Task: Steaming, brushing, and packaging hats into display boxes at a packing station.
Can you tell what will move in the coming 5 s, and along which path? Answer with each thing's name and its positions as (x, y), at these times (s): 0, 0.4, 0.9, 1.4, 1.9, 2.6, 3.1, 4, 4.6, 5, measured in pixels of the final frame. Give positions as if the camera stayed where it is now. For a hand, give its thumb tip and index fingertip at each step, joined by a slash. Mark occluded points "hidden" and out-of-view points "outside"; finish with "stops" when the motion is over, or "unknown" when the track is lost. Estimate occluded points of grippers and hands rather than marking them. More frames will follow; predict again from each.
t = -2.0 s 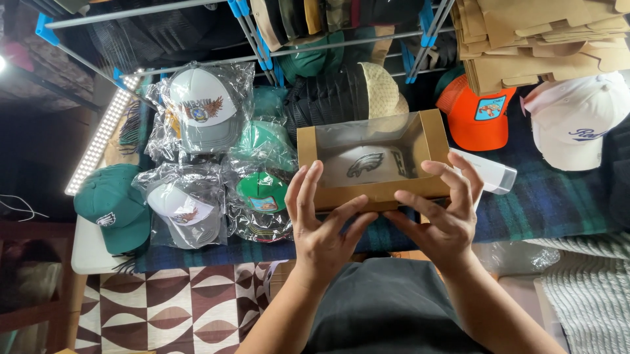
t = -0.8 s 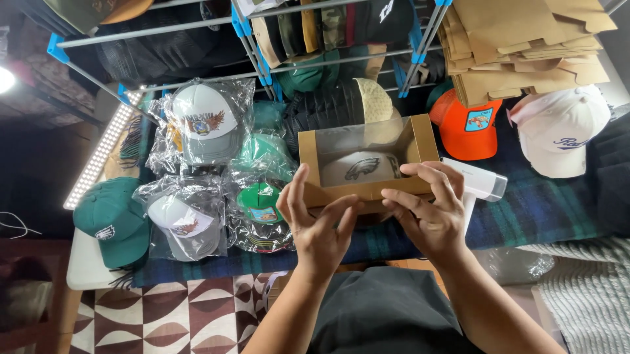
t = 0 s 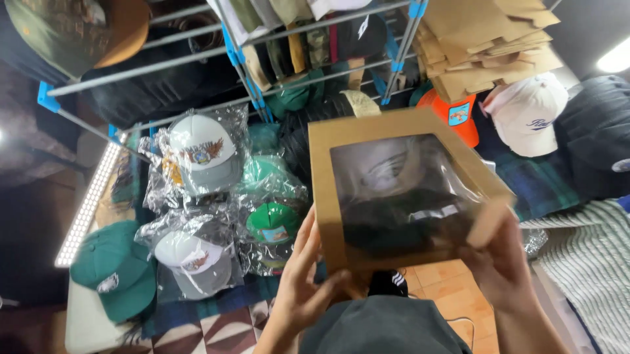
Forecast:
cardboard window box with white Eagles cap: (404, 189) (462, 180) (485, 154) outside outside outside outside stops
left hand: (345, 269)/(323, 211) (306, 265)/(304, 242) (354, 235)/(352, 218) outside outside outside outside outside outside outside
right hand: (465, 246)/(477, 243) (476, 353)/(493, 324) (482, 250)/(517, 235) outside outside outside outside outside outside outside

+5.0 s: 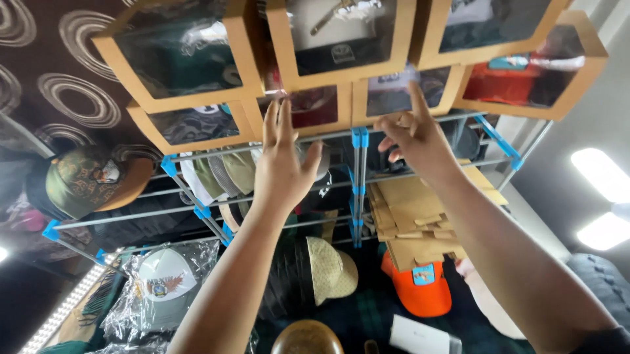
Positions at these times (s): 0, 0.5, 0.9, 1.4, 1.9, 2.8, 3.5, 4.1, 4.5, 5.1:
beige patterned cap: (331, 270) (331, 270) (331, 270) (331, 270) (331, 270) (331, 270) (331, 270) (344, 241) (366, 261) outside
left hand: (317, 148)/(286, 102) outside outside outside outside outside outside outside outside outside/(310, 351)
right hand: (385, 122)/(412, 90) outside outside outside outside outside (363, 292)/(355, 290) (362, 262)/(362, 262) (392, 309)/(388, 306) outside

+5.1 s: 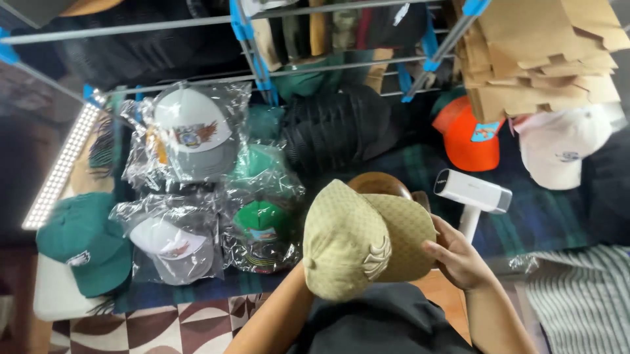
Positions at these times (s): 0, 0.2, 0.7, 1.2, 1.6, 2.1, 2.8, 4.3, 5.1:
beige patterned cap: (362, 239) (388, 217) (373, 223) (372, 219) (380, 204) (384, 201) stops
empty cardboard window box: outside outside outside outside outside outside outside outside (69, 349)
left hand: (355, 213)/(360, 201) (362, 200)/(368, 190) (346, 176)/(353, 176) (316, 200)/(316, 194) (348, 209)/(338, 194) (305, 254)/(308, 240) outside outside outside
right hand: (424, 242)/(411, 216) (435, 238)/(432, 219) (413, 257)/(407, 248) (432, 223)/(428, 233) (411, 193)/(399, 175) (413, 184)/(402, 178) outside outside (115, 327)/(111, 304)

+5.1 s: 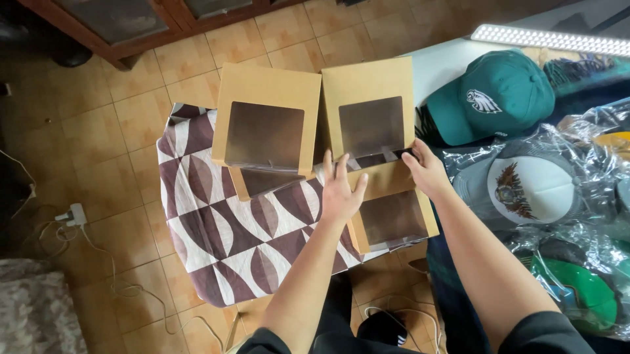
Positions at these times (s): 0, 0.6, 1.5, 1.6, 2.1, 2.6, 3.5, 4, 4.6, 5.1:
empty cardboard window box: (369, 112) (367, 130) stops
empty cardboard window box: (268, 120) (268, 120) (275, 135) (276, 149) (306, 248) (304, 237) hidden hidden hidden hidden
left hand: (366, 177)/(349, 156) (325, 203)/(319, 193) (226, 187)/(226, 169) (225, 217)/(220, 196) (273, 292)/(265, 282) (284, 281)/(269, 267) outside outside outside outside
right hand: (404, 154)/(415, 138) (374, 172)/(380, 148) (323, 192)/(333, 152) (327, 220)/(337, 173) (347, 294)/(353, 258) (347, 278)/(345, 252) outside outside outside outside

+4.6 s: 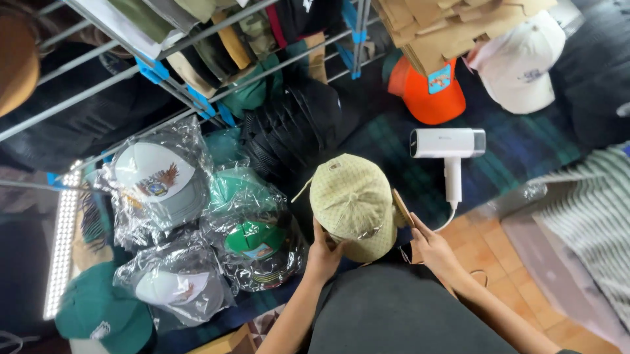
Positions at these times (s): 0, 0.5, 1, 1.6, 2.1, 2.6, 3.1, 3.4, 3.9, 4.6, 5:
wooden hat brush: (405, 213) (400, 230) (365, 169) (370, 122) (313, 223) (306, 234) (302, 164) (318, 143) (351, 158) (338, 157) (330, 167)
left hand: (347, 241)/(313, 214) (332, 241)/(306, 212) (334, 238)/(308, 211) (338, 239)/(319, 221) (352, 255)/(338, 242) (341, 277)/(330, 261) (335, 273)/(326, 256) (339, 265)/(328, 247) (328, 197)/(314, 183) (311, 183)/(316, 181) (310, 199)/(314, 189)
right hand: (416, 227)/(413, 210) (405, 250)/(404, 233) (385, 194)/(378, 177) (383, 135)/(381, 130) (327, 208)/(333, 206) (312, 212)/(317, 204) (304, 167)/(308, 165) (323, 147)/(320, 144) (383, 152)/(370, 146) (371, 168)/(376, 163) (356, 174)/(360, 168)

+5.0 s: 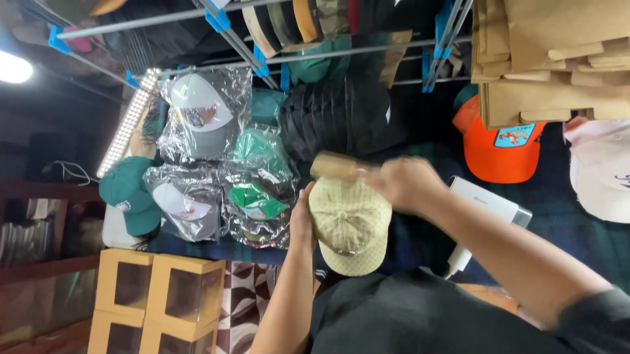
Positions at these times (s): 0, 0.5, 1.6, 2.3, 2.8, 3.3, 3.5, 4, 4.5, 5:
wooden hat brush: (343, 168) (409, 217) (404, 221) (320, 242) (359, 272) (391, 206) (351, 193) (294, 179) (327, 228) (343, 193)
left hand: (304, 190)/(317, 181) (306, 187)/(318, 179) (308, 191)/(311, 180) (310, 193)/(312, 182) (305, 197)/(308, 186) (295, 195)/(305, 187) (296, 204)/(303, 192) (291, 217)/(301, 206) (318, 249)/(318, 234) (325, 210)/(327, 190)
right hand: (361, 187)/(371, 182) (420, 243)/(419, 226) (394, 250)/(407, 238) (322, 263)/(321, 258) (355, 304)/(366, 287) (386, 247)/(384, 235) (356, 226)/(364, 233) (313, 199)/(314, 201) (388, 242)/(398, 226) (369, 248)/(382, 242)

